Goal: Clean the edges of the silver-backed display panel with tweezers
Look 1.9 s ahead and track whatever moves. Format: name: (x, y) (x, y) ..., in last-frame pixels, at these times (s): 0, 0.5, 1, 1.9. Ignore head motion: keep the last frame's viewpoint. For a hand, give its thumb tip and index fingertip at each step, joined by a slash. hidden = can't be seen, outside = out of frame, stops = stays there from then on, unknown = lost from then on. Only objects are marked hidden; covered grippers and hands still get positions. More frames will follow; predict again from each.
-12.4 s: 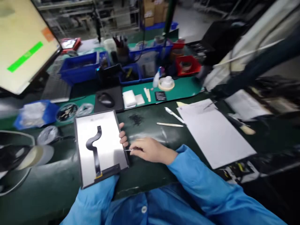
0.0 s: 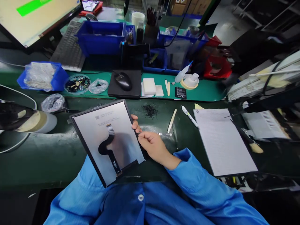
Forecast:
silver-backed display panel with black ribbon cable: (109, 141) (110, 140) (100, 137) (94, 136)
right hand: (138, 139)/(141, 145) (138, 139)/(141, 144) (137, 147)/(131, 145) (134, 146)/(129, 141)

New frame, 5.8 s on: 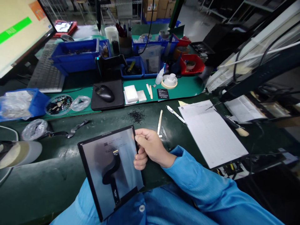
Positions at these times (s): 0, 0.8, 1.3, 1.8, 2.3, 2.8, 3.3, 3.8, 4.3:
silver-backed display panel with black ribbon cable: (113, 171) (115, 175) (120, 174) (82, 175) (80, 173) (76, 177) stops
right hand: (135, 138)/(131, 138) (135, 133)/(132, 134) (134, 131)/(134, 136) (121, 155)/(121, 151) (122, 154)/(123, 157) (124, 153)/(126, 157) (128, 154)/(126, 158) stops

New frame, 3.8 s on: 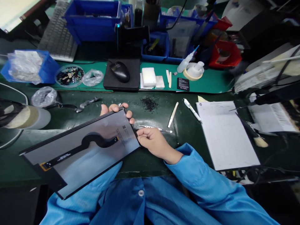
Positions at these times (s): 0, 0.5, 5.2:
silver-backed display panel with black ribbon cable: (82, 152) (83, 151) (108, 134)
left hand: (102, 103)/(115, 112) (103, 104)/(116, 111) (108, 107)/(113, 113)

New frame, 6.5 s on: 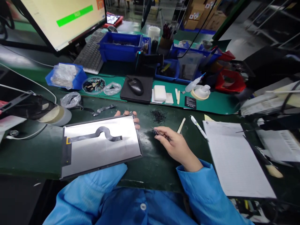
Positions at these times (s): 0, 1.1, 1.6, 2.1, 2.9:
silver-backed display panel with black ribbon cable: (101, 146) (99, 145) (101, 140) (103, 140) hidden
metal tweezers: (159, 134) (147, 143) (148, 147) (147, 149) hidden
left hand: (118, 112)/(125, 114) (122, 111)/(127, 116) (125, 112)/(130, 117) (126, 112)/(130, 117) unknown
right hand: (156, 136)/(152, 132) (151, 144)/(144, 143) (150, 148)/(143, 147) (148, 150)/(142, 150) unknown

